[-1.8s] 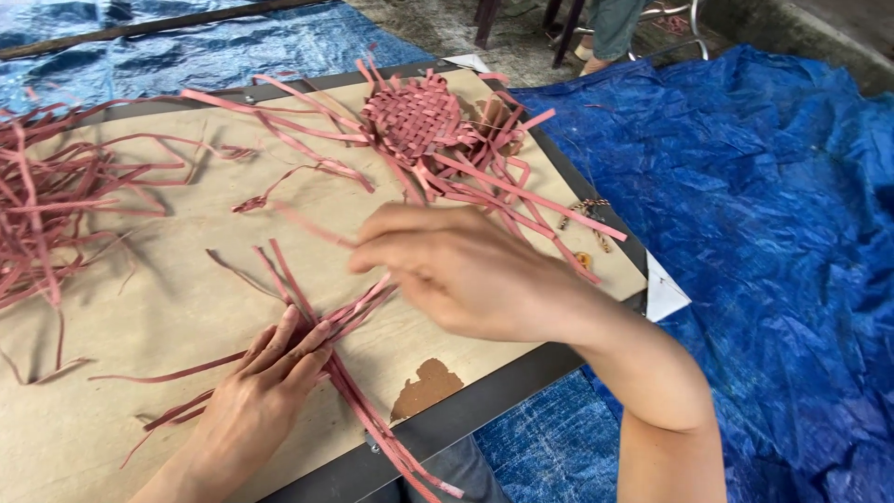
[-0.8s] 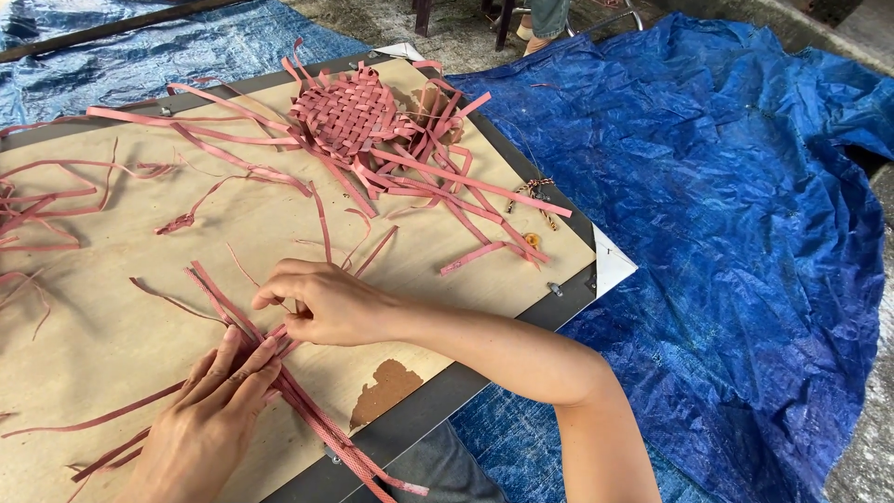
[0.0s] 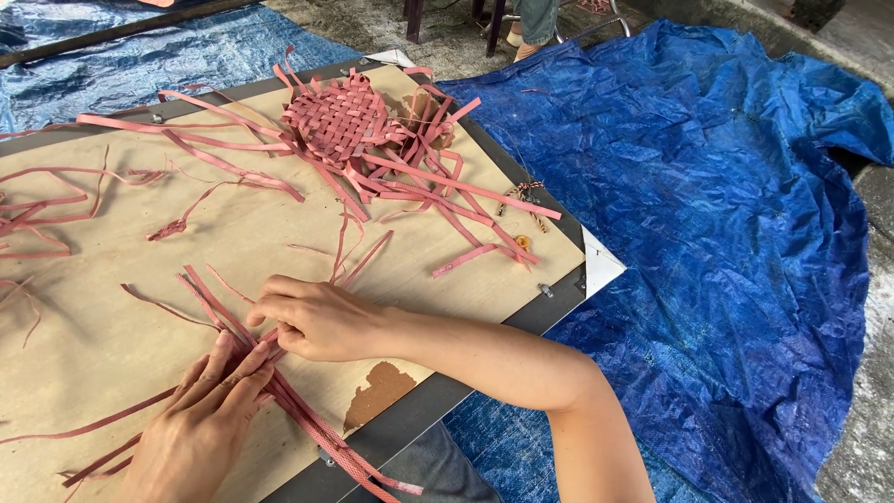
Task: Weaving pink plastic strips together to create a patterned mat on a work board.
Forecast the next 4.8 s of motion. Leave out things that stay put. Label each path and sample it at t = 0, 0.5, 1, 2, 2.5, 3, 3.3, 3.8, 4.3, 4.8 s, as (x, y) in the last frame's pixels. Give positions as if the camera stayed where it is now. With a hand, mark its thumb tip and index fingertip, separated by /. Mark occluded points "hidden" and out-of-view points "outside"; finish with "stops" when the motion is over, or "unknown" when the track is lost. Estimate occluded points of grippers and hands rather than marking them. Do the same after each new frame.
long pink plastic strip: (279, 321) (280, 320) (279, 321) (280, 320) (279, 320) (281, 321) (286, 325) (296, 317) (301, 315) (335, 325)
right hand: (286, 323)/(253, 325) (286, 323)/(257, 328) (285, 322)/(257, 328) (286, 323)/(257, 327) (286, 322)/(256, 328) (282, 323)/(262, 332) (273, 339)/(259, 330) (299, 319)/(248, 313) (278, 324)/(267, 318) (302, 314)/(246, 277)

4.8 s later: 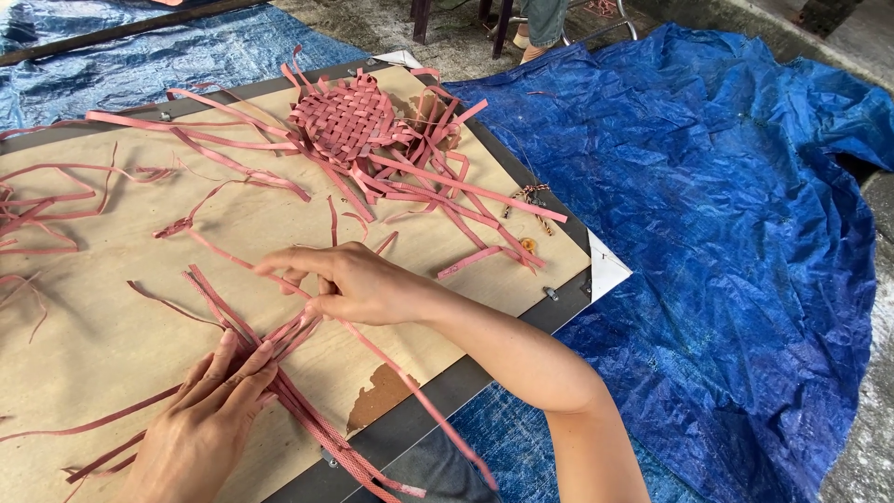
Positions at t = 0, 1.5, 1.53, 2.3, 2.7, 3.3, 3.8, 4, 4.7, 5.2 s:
long pink plastic strip: (342, 321) (328, 329) (328, 329) (346, 316) (340, 317) (341, 314) (346, 314) (347, 314) (355, 309) (360, 299)
right hand: (309, 311)/(255, 272) (296, 304)/(311, 294) (296, 303)/(312, 294) (307, 279)/(328, 275) (304, 277)/(321, 275) (303, 276)/(322, 274) (305, 279)/(323, 275) (307, 279)/(323, 276) (309, 270)/(326, 265) (314, 271)/(325, 268)

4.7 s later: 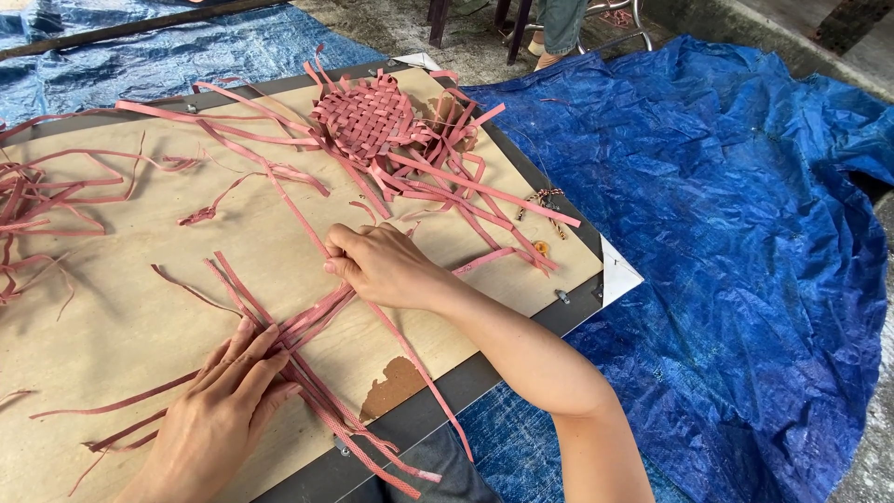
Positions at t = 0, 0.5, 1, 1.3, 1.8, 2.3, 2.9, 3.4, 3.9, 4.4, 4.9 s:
long pink plastic strip: (370, 303) (375, 294) (377, 295) (369, 298) (363, 298) (353, 308) (359, 301) (376, 294) (366, 288) (371, 299) (382, 333)
right hand: (327, 263)/(344, 259) (331, 265)/(343, 262) (329, 259)/(344, 259) (325, 262)/(339, 260) (322, 260)/(340, 263) (306, 283)/(322, 278) (316, 296)/(331, 296) (331, 281)/(343, 278) (339, 274)/(343, 276) (319, 270)/(337, 276) (363, 273)/(386, 283)

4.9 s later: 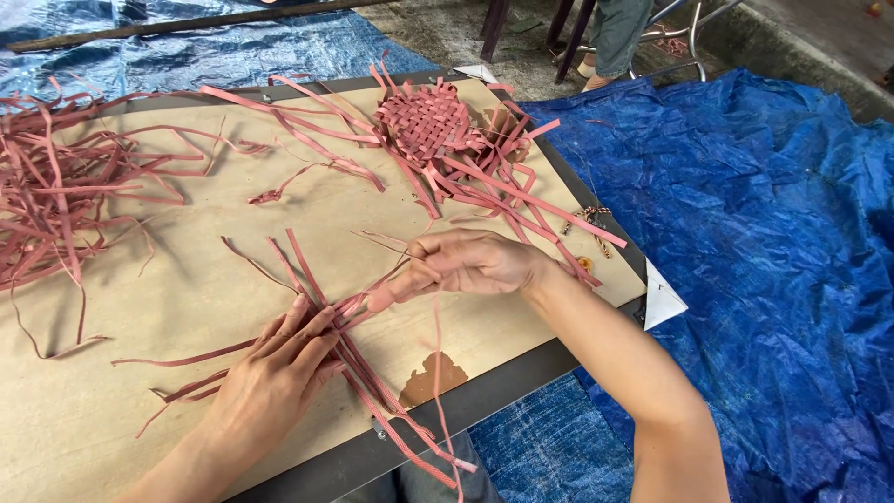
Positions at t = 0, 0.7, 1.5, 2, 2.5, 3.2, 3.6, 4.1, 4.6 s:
long pink plastic strip: (436, 321) (425, 287) (364, 321) (356, 328) (357, 340) stops
left hand: (339, 362)/(332, 338) (340, 361)/(335, 335) (340, 363)/(333, 340) (324, 364)/(360, 324) stops
right hand: (425, 263)/(443, 275) (403, 228)/(413, 232) (326, 279)/(340, 280) (329, 278)/(342, 276) (352, 280)/(382, 285) (345, 266)/(361, 281) (377, 287)/(360, 277) (363, 247)/(364, 264) (361, 260)/(373, 268)

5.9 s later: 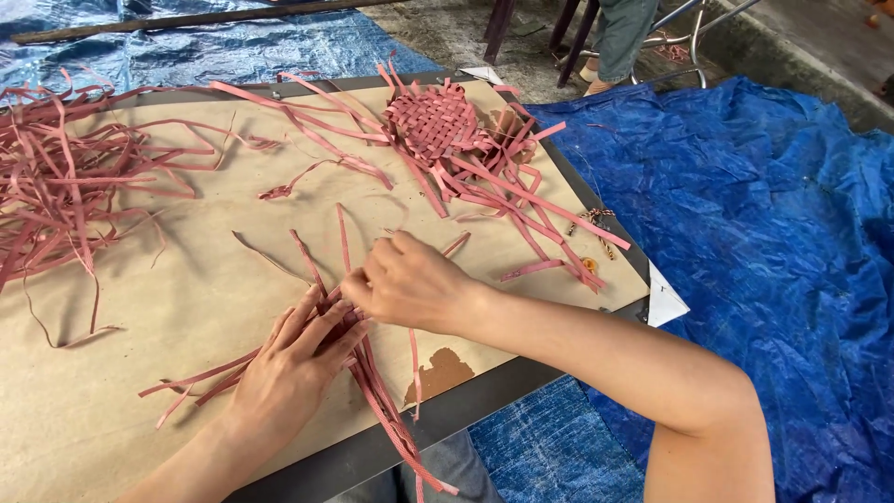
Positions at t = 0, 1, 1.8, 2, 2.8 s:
left hand: (331, 349)/(364, 321) (333, 350)/(364, 325) (319, 359)/(360, 330) (306, 363)/(363, 325) (295, 355)/(310, 367)
right hand: (370, 265)/(373, 280) (357, 283)/(351, 285) (371, 275)/(352, 297) (373, 282)/(358, 299) (355, 335)/(359, 339)

